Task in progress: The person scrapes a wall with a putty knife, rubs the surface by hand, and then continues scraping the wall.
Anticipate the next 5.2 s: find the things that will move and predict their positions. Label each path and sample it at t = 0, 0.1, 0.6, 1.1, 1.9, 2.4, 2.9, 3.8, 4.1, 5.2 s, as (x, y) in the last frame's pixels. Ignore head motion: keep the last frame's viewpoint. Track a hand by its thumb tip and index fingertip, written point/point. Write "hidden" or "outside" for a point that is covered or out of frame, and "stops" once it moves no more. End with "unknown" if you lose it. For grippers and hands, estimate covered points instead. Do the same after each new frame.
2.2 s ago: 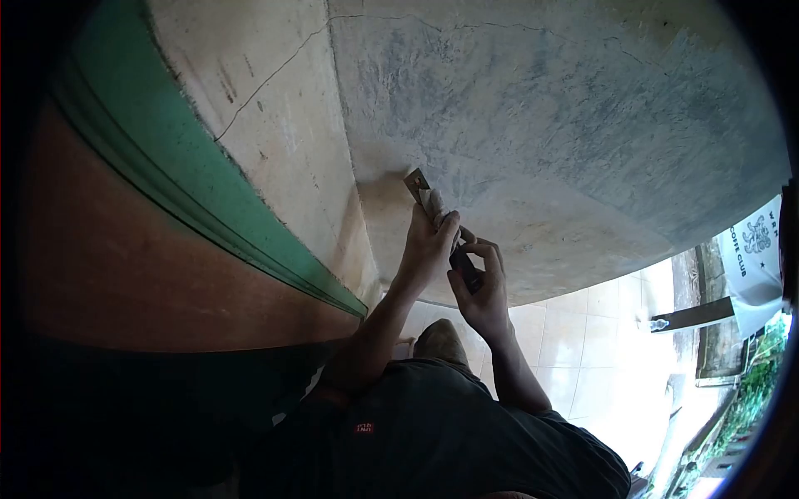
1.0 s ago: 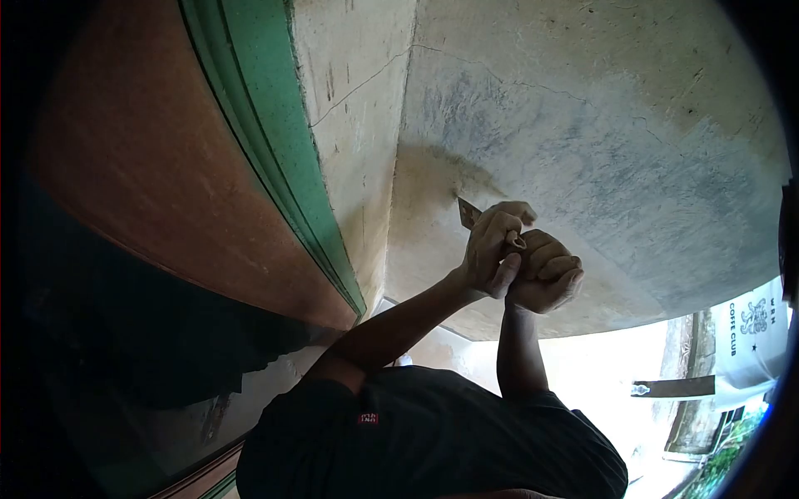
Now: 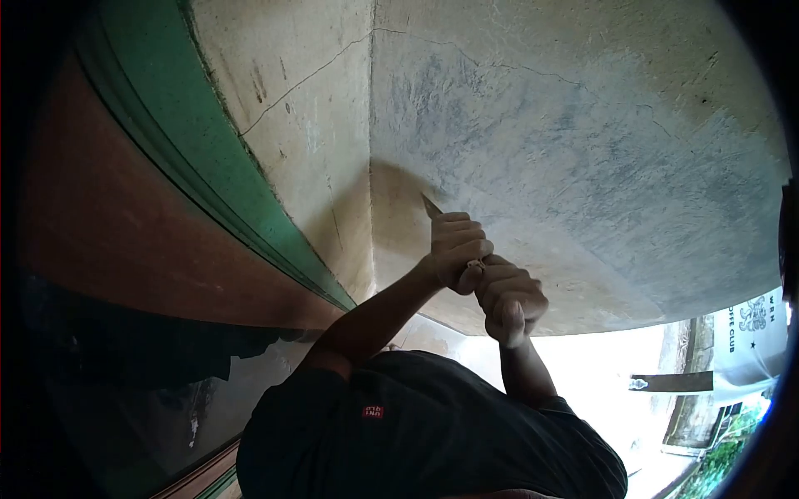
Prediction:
metal putty knife: (433, 210) (458, 207) (457, 227) (445, 216) (468, 217) hidden hidden (393, 236) (410, 256) (446, 242)
rolled piece of brown sandpaper: (476, 267) (481, 296) (491, 291) (462, 280) (466, 285) hidden hidden hidden hidden hidden
left hand: (492, 270)/(483, 258) (504, 289)/(493, 271) (501, 293)/(494, 278) (481, 272)/(477, 261) (483, 270)/(482, 262) (454, 181)/(457, 188) (386, 201)/(395, 197) (438, 256)/(437, 264) (468, 295)/(455, 294) (461, 262)/(437, 244)
right hand: (516, 305)/(508, 319) (496, 344)/(495, 348) (516, 326)/(509, 338) (476, 307)/(493, 327) (486, 331)/(504, 344) (459, 173)/(470, 208) (342, 188)/(370, 219) (451, 273)/(451, 264) (463, 315)/(455, 305) (461, 280)/(443, 289)

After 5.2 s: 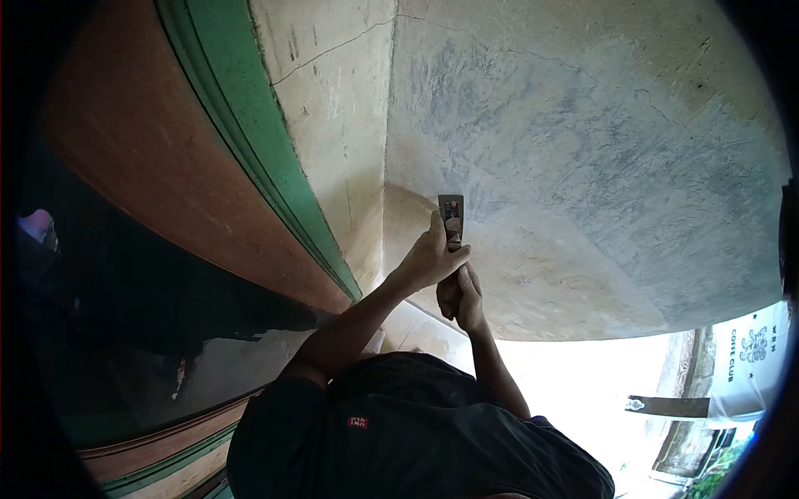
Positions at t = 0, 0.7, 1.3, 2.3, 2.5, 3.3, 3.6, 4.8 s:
metal putty knife: (453, 227) (441, 208) (455, 228) (439, 215) (459, 239) (447, 228) (453, 235) (452, 233)
left hand: (466, 248)/(445, 229) (457, 231)/(443, 219) (465, 248)/(446, 231) (460, 241)/(440, 231) (468, 268)/(450, 253) (460, 258)/(445, 241) (460, 263)/(445, 241) (456, 264)/(441, 241)
right hand: (465, 264)/(447, 273) (457, 241)/(442, 250) (447, 279)/(446, 278) (452, 253)/(440, 264) (464, 270)/(449, 266) (454, 266)/(443, 270) (449, 272)/(440, 274) (440, 277)/(435, 277)

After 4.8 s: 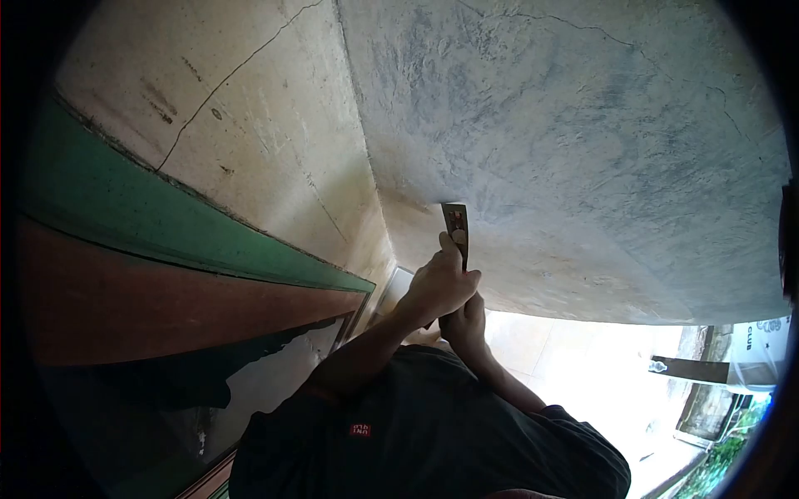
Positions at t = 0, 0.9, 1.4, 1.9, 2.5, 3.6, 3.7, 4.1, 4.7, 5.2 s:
metal putty knife: (459, 235) (453, 231) (452, 222) (431, 202) (445, 214) (453, 204) (437, 190) (440, 197) (466, 216) (444, 200)
rolled piece of brown sandpaper: hidden hidden hidden (421, 302) (427, 308) (433, 303) (424, 290) (419, 289) (438, 303) (426, 286)
left hand: (467, 271)/(448, 245) (464, 267)/(441, 241) (465, 254)/(440, 233) (454, 237)/(433, 220) (474, 248)/(454, 228) (478, 241)/(455, 217) (468, 235)/(443, 215) (468, 233)/(452, 228) (476, 248)/(474, 263) (458, 227)/(459, 240)
right hand: (450, 288)/(445, 285) (447, 286)/(443, 277) (450, 276)/(443, 276) (445, 260)/(439, 264) (464, 267)/(459, 278) (464, 262)/(463, 272) (458, 251)/(456, 266) (464, 261)/(456, 278) (488, 273)/(469, 292) (475, 254)/(460, 279)

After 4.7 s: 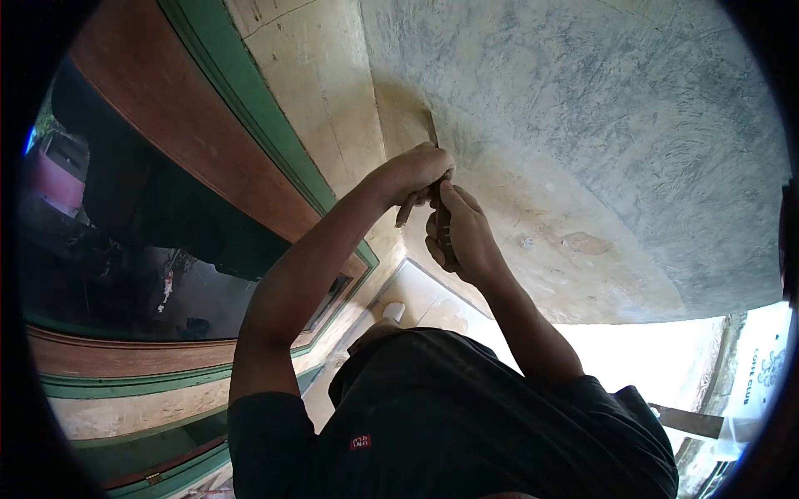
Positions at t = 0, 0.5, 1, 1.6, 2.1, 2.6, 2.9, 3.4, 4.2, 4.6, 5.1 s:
metal putty knife: (433, 135) (420, 124) (423, 163) (443, 180) (449, 178) (438, 170) (430, 167) (447, 174) (447, 175) (435, 166) (440, 166)
rolled piece of brown sandpaper: (404, 212) (400, 201) (401, 227) (437, 253) (437, 259) (431, 252) (421, 248) (434, 259) (434, 260) (422, 248) (428, 249)
left hand: (444, 170)/(440, 180) (434, 156)/(432, 165) (436, 186)/(433, 195) (464, 203)/(451, 199) (464, 201)/(458, 201) (450, 195)/(445, 192) (442, 192)/(437, 188) (458, 200)/(447, 201) (459, 203)/(448, 200) (444, 192)/(435, 188) (451, 194)/(444, 193)
right hand: (446, 181)/(430, 200) (438, 166)/(426, 191) (433, 205)/(424, 220) (458, 225)/(455, 235) (463, 245)/(457, 233) (439, 219)/(444, 224) (432, 212)/(434, 223) (454, 217)/(446, 237) (452, 217)/(444, 239) (436, 212)/(435, 230) (446, 206)/(440, 229)

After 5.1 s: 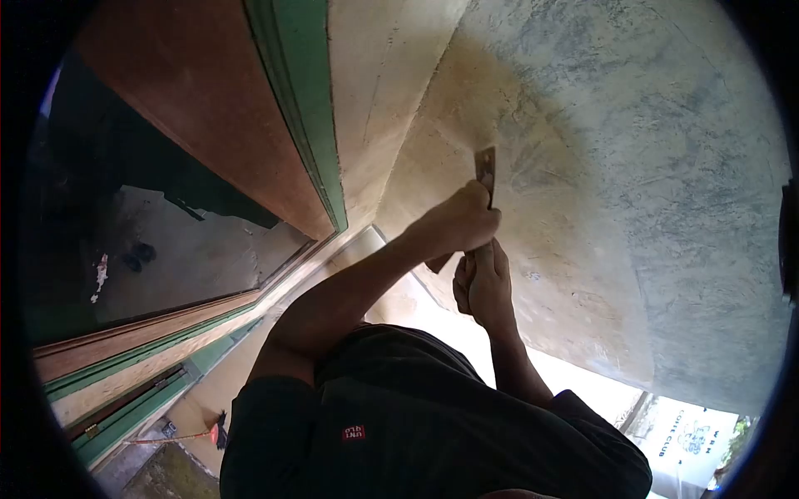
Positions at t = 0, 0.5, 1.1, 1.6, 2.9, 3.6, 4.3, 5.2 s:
metal putty knife: (487, 175) (455, 143) (446, 134) (470, 177) (476, 167) (456, 132) (463, 126) (454, 147)
rolled piece of brown sandpaper: (438, 262) (417, 224) (409, 215) (436, 253) (432, 249) (413, 220) (422, 217) (408, 225)
left hand: (487, 212)/(472, 202) (464, 180)/(455, 180) (454, 166)/(449, 170) (478, 206)/(470, 200) (479, 207)/(462, 201) (471, 181)/(453, 175) (478, 178)/(459, 167) (456, 182)/(444, 176)
right hand: (484, 229)/(467, 251) (454, 203)/(445, 219) (456, 187)/(445, 207) (477, 241)/(468, 254) (473, 223)/(458, 245) (459, 191)/(442, 216) (463, 186)/(446, 209) (449, 202)/(434, 226)

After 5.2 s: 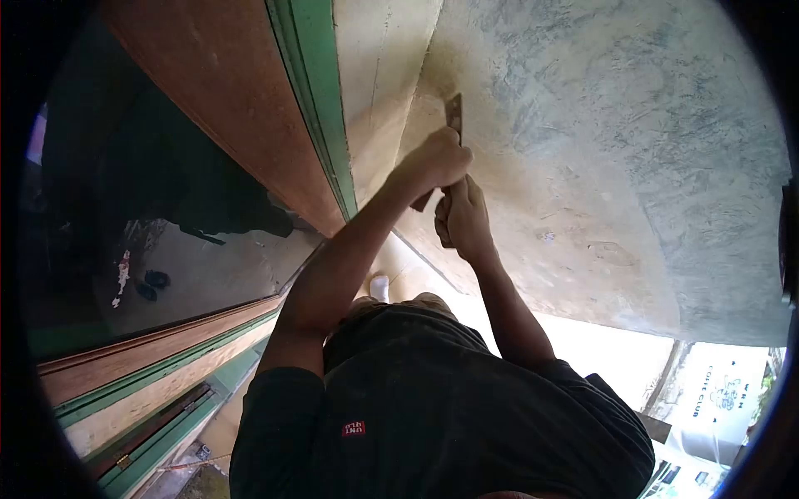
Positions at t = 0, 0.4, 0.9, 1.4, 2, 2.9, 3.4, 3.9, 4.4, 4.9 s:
metal putty knife: (454, 120) (459, 103) (439, 184) (442, 182) (461, 148) (462, 160) (447, 161) (447, 136) (471, 96) (483, 94)
rolled piece of brown sandpaper: (421, 200) (425, 183) (397, 248) (379, 260) (411, 220) (402, 224) (392, 229) (394, 212) (411, 183) (412, 179)
left hand: (461, 152)/(448, 150) (467, 138)/(461, 152) (464, 211)/(444, 219) (421, 208)/(421, 224) (459, 182)/(453, 189) (455, 189)/(451, 190) (443, 188)/(437, 193) (446, 170)/(439, 181) (470, 138)/(458, 152) (478, 140)/(463, 152)
right hand: (458, 170)/(446, 195) (469, 155)/(458, 181) (432, 228)/(428, 239) (428, 212)/(404, 219) (443, 176)/(432, 185) (446, 184)/(435, 190) (430, 186)/(423, 187) (437, 160)/(429, 160) (455, 132)/(449, 131) (461, 134)/(448, 137)

